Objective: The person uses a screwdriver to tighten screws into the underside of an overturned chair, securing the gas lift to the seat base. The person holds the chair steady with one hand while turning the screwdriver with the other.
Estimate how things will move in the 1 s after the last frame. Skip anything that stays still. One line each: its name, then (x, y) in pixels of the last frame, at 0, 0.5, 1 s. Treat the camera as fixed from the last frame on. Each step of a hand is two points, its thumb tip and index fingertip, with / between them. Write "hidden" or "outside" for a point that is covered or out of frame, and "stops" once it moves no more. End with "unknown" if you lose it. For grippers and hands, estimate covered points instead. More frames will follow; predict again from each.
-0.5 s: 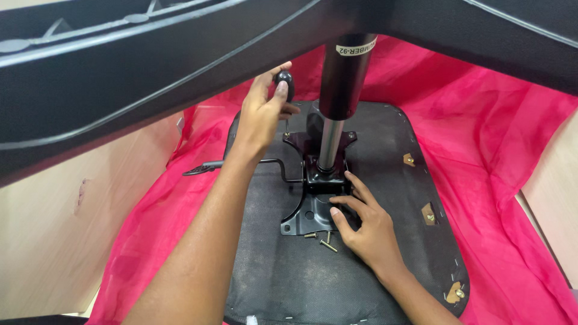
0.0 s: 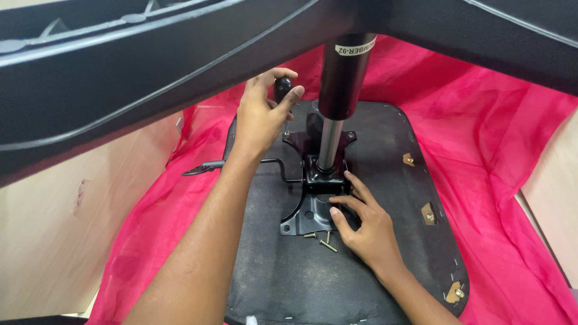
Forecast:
left hand: (301, 91)/(289, 75) (296, 86)/(275, 75) (300, 90)/(289, 75)

